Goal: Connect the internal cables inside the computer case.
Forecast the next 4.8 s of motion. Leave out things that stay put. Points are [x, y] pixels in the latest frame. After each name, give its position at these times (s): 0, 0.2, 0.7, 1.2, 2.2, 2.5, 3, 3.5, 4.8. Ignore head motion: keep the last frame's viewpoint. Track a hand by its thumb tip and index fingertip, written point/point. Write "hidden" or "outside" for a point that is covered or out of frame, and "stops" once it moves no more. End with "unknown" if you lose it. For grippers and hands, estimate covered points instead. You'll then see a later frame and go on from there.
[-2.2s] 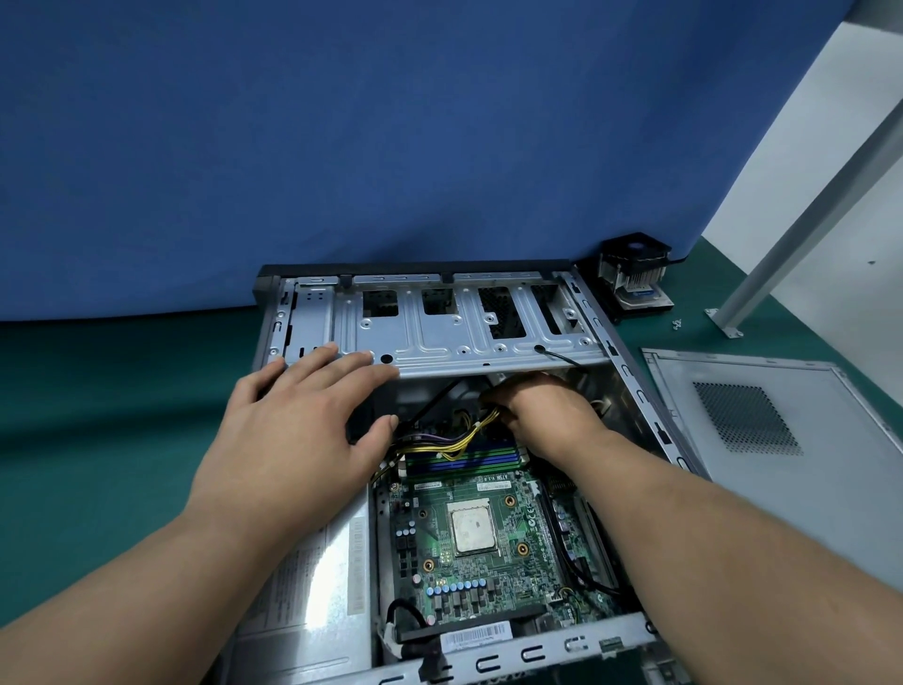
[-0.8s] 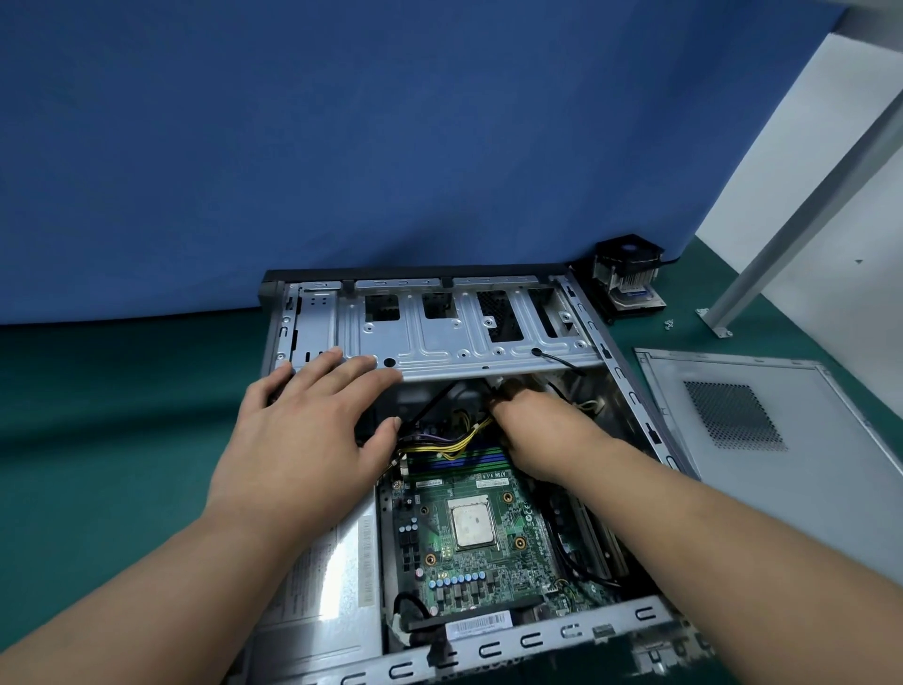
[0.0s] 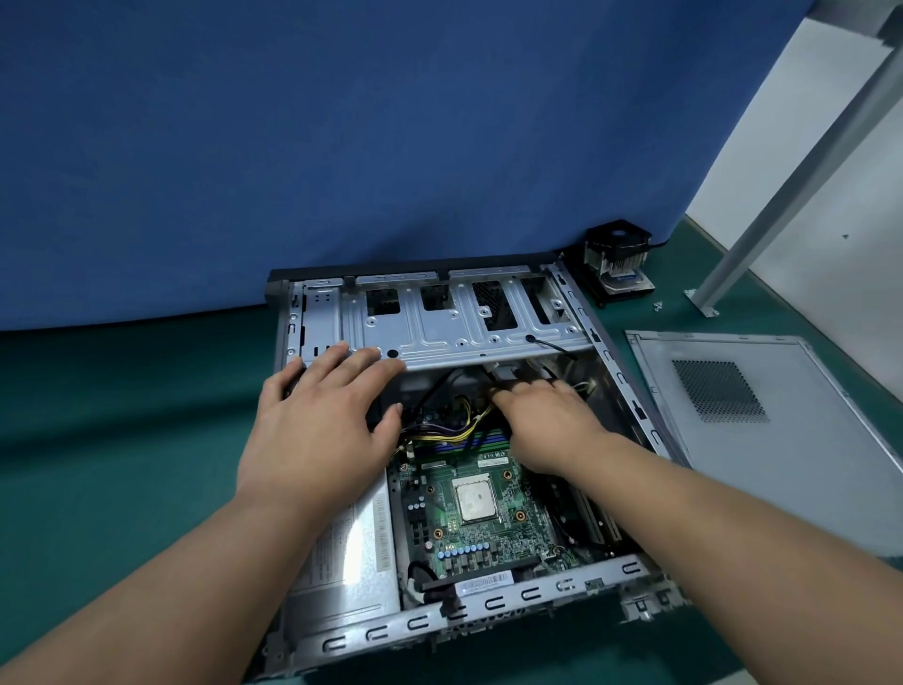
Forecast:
yellow and black power wire bundle: [454, 431] [443, 434] [468, 428] [468, 428] [468, 428] [468, 428] [468, 428] [468, 428] [463, 449]
left hand: [392, 398]/[393, 352] [392, 398]/[393, 353] [389, 400]/[392, 355] [389, 403]/[392, 362] [376, 370]/[436, 302] [378, 391]/[440, 315] [394, 408]/[439, 323] [449, 396]/[449, 336] [480, 455]/[471, 424]
right hand: [524, 430]/[492, 391] [489, 441]/[462, 405] [514, 441]/[466, 396] [583, 434]/[575, 442] [610, 385]/[604, 308] [622, 403]/[612, 325] [606, 395]/[596, 331] [575, 349]/[578, 364] [484, 440]/[473, 426]

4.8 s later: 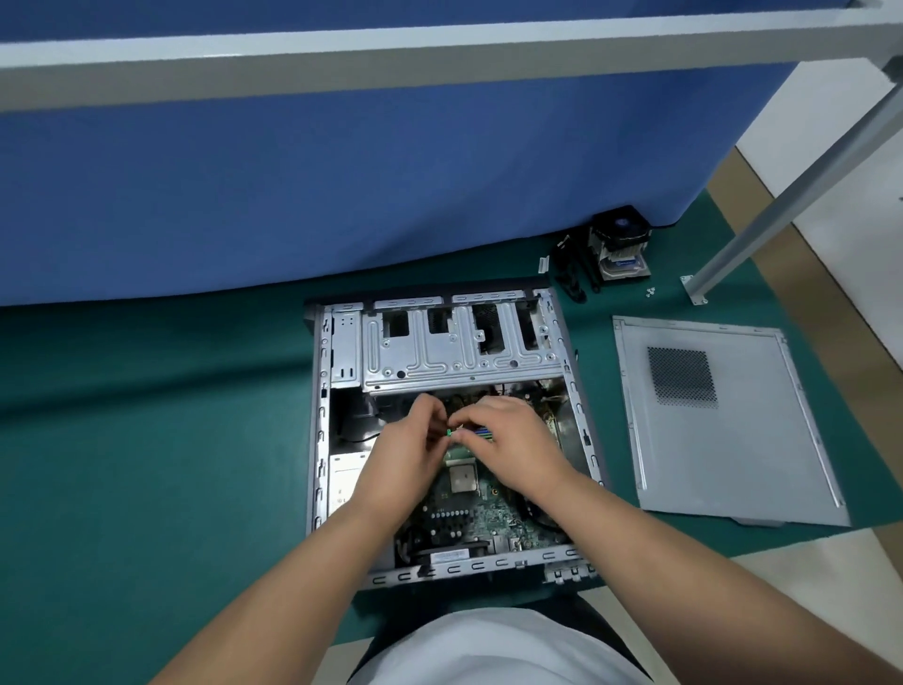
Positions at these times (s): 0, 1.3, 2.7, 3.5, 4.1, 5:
yellow and black power wire bundle: [446, 428] [420, 428] [414, 416] [413, 416] [413, 417] [414, 423]
left hand: [452, 440]/[445, 422] [361, 411]/[376, 371] stops
right hand: [455, 431]/[450, 418] [424, 413]/[415, 406] [417, 410]/[416, 411] [416, 411]/[416, 413] [417, 412]/[411, 409] [432, 431]/[410, 418]

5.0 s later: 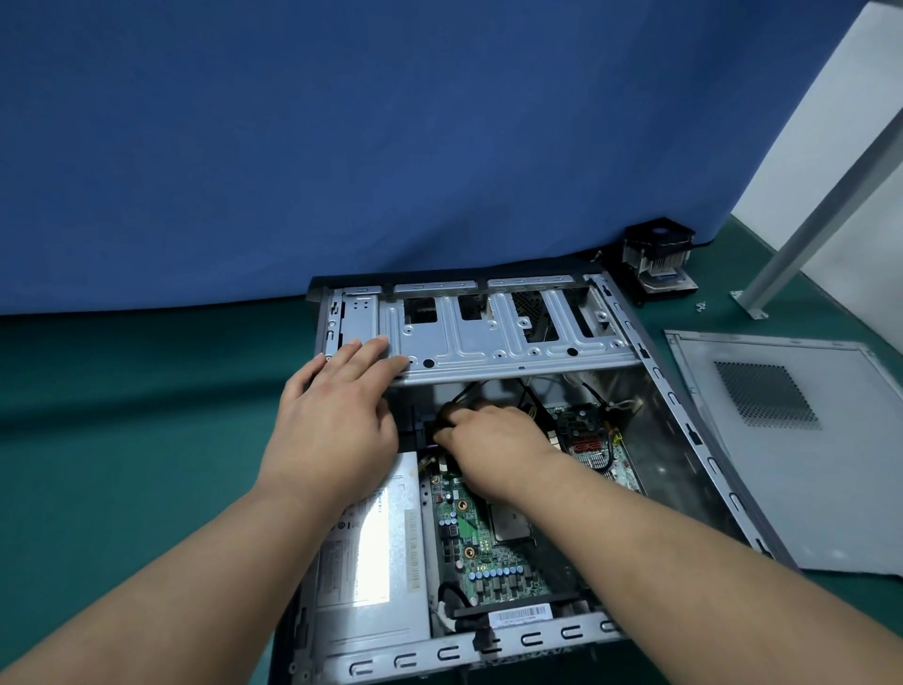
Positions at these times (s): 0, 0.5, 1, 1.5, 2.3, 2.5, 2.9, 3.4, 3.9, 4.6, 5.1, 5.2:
black cable with white label: [614, 268] [614, 268] [614, 268] [614, 268] [614, 268] [614, 268] [614, 268] [614, 268] [604, 262] [623, 256] [574, 221] [542, 264]
yellow and black power wire bundle: [440, 445] [434, 452] [475, 436] stops
left hand: [377, 398]/[404, 347] [376, 399]/[404, 346] [376, 403]/[404, 355] [382, 410]/[405, 366] [404, 380]/[455, 289] [397, 381]/[431, 276] [388, 391]/[425, 294] [510, 245]/[497, 238] [508, 284]/[489, 269] [511, 280]/[488, 265] [558, 240]/[553, 242] [526, 277]/[530, 281]
right hand: [468, 447]/[436, 435] [457, 447]/[443, 440] [519, 435]/[482, 427] [572, 378]/[560, 317] [621, 366]/[589, 346] [604, 350]/[570, 331] [599, 353]/[568, 326] [636, 270]/[613, 262] [599, 287]/[617, 287] [619, 287]/[628, 293] [582, 280]/[581, 281] [561, 310]/[554, 311]

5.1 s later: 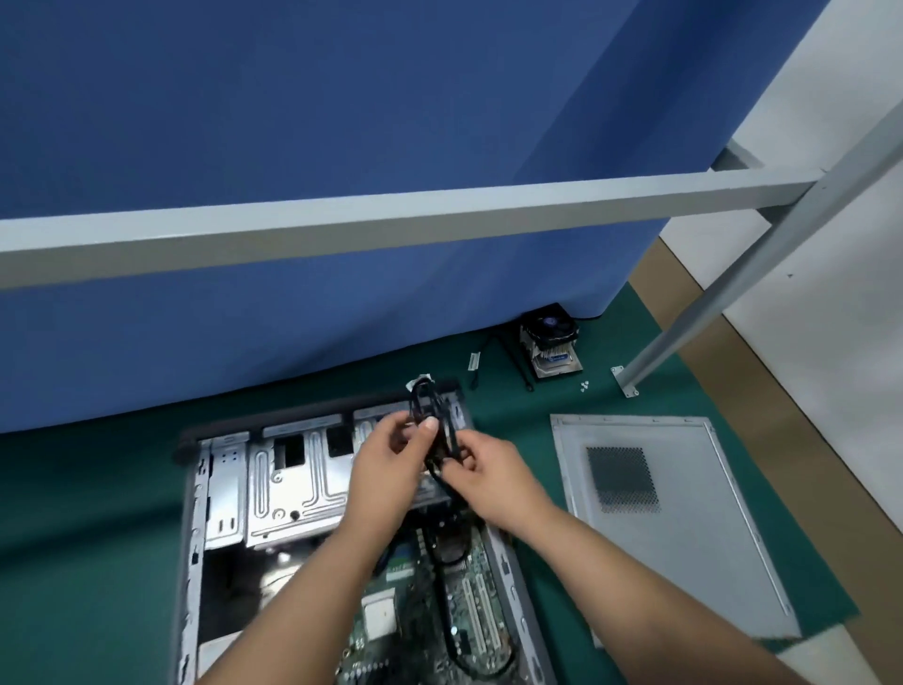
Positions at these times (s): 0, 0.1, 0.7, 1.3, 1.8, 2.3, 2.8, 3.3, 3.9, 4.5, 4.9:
black cable with white label: [433, 418] [405, 457] [358, 511] [349, 500] [357, 501] [403, 412] [390, 417] [403, 430] [403, 454] [396, 478] [379, 475]
left hand: [421, 429]/[420, 424] [394, 461]/[399, 462] [336, 554]/[337, 545] [321, 515]/[323, 514] [331, 517]/[334, 519] [339, 429]/[349, 427] [336, 398]/[355, 374] [311, 397]/[310, 409] [333, 418]/[327, 396] [398, 552]/[393, 552] [384, 546]/[372, 553]
right hand: [440, 469]/[439, 473] [421, 500]/[415, 501] [459, 478]/[444, 483] [407, 517]/[409, 497] [410, 494]/[393, 493] [453, 453]/[444, 432] [413, 491]/[402, 474] [420, 523]/[409, 509] [399, 559]/[389, 543] [385, 600]/[375, 592] [382, 583]/[389, 575]

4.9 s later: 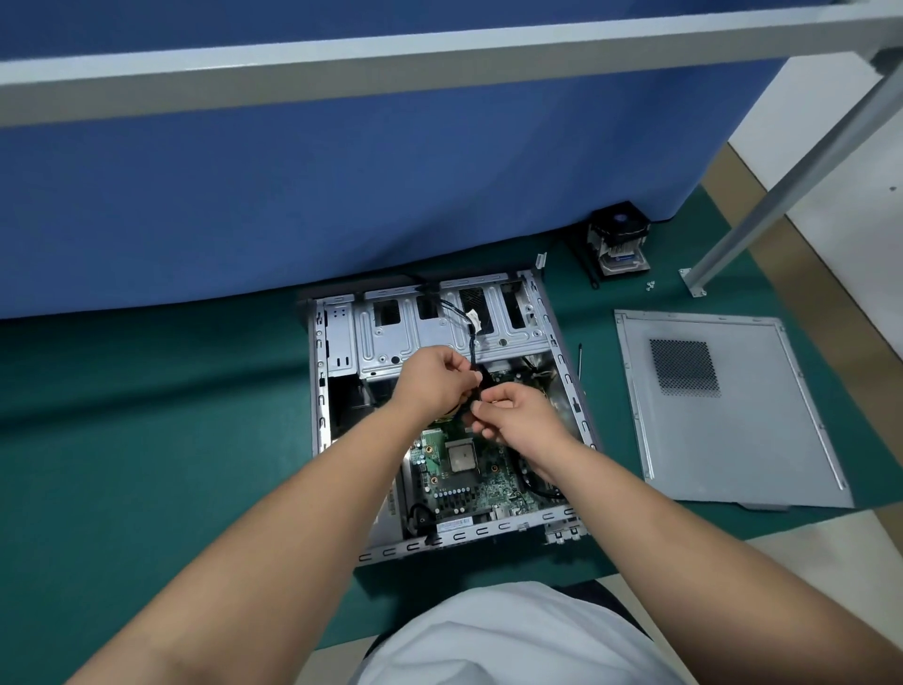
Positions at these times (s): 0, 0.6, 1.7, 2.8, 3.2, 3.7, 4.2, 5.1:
black cable with white label: [468, 328] [467, 335] [451, 326] [447, 326] [446, 326] [446, 327] [448, 327] [451, 346]
left hand: [477, 377]/[467, 381] [396, 404]/[388, 365] [395, 409]/[392, 366] stops
right hand: [475, 406]/[479, 403] [482, 427]/[484, 419] [474, 379]/[484, 384] [469, 378]/[468, 368] [470, 379]/[469, 372] [471, 378]/[470, 369] [472, 380]/[469, 371] [527, 375]/[517, 353]

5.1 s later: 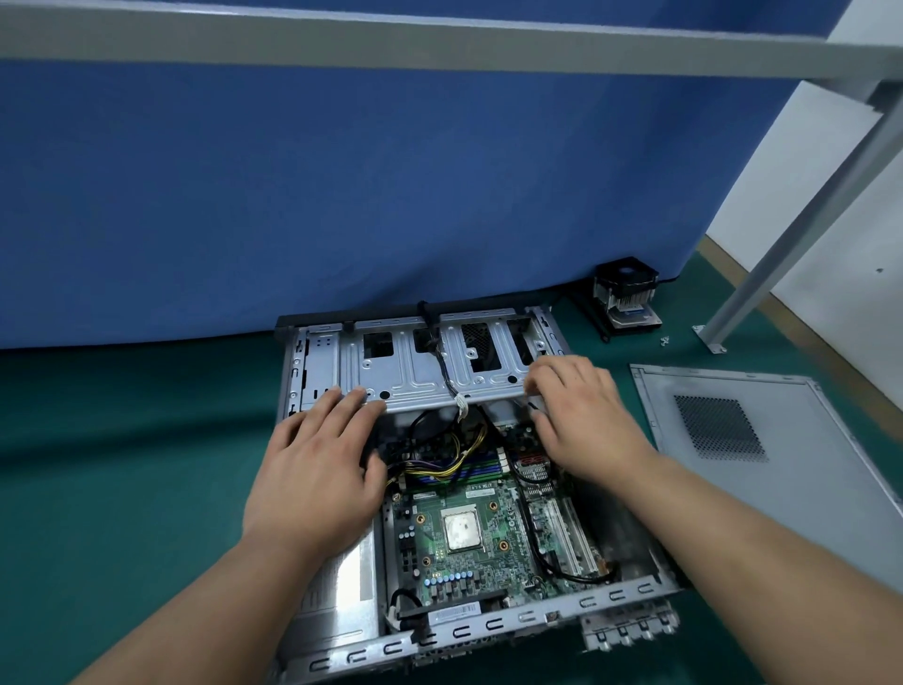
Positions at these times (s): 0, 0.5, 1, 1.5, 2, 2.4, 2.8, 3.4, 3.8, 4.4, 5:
black cable with white label: [446, 376] [446, 376] [446, 376] [446, 376] [446, 376] [453, 357] [399, 361] [382, 370] [421, 377] [432, 351] [422, 382]
left hand: [374, 450]/[378, 400] [376, 453]/[374, 406] [356, 420]/[396, 366] [366, 429]/[409, 367] [434, 363]/[418, 365] [452, 344]/[454, 340] [383, 304]/[406, 318] [374, 359]/[401, 351] [430, 400]/[437, 387] [400, 366]/[407, 370] [421, 356]/[409, 348]
right hand: [545, 415]/[531, 389] [568, 423]/[541, 359] [576, 417]/[541, 353] [599, 435]/[551, 365] [542, 382]/[546, 354] [536, 380]/[545, 364] [535, 380]/[544, 371] [533, 380]/[541, 366] [478, 356]/[465, 364] [433, 374]/[436, 394] [432, 418]/[436, 439]

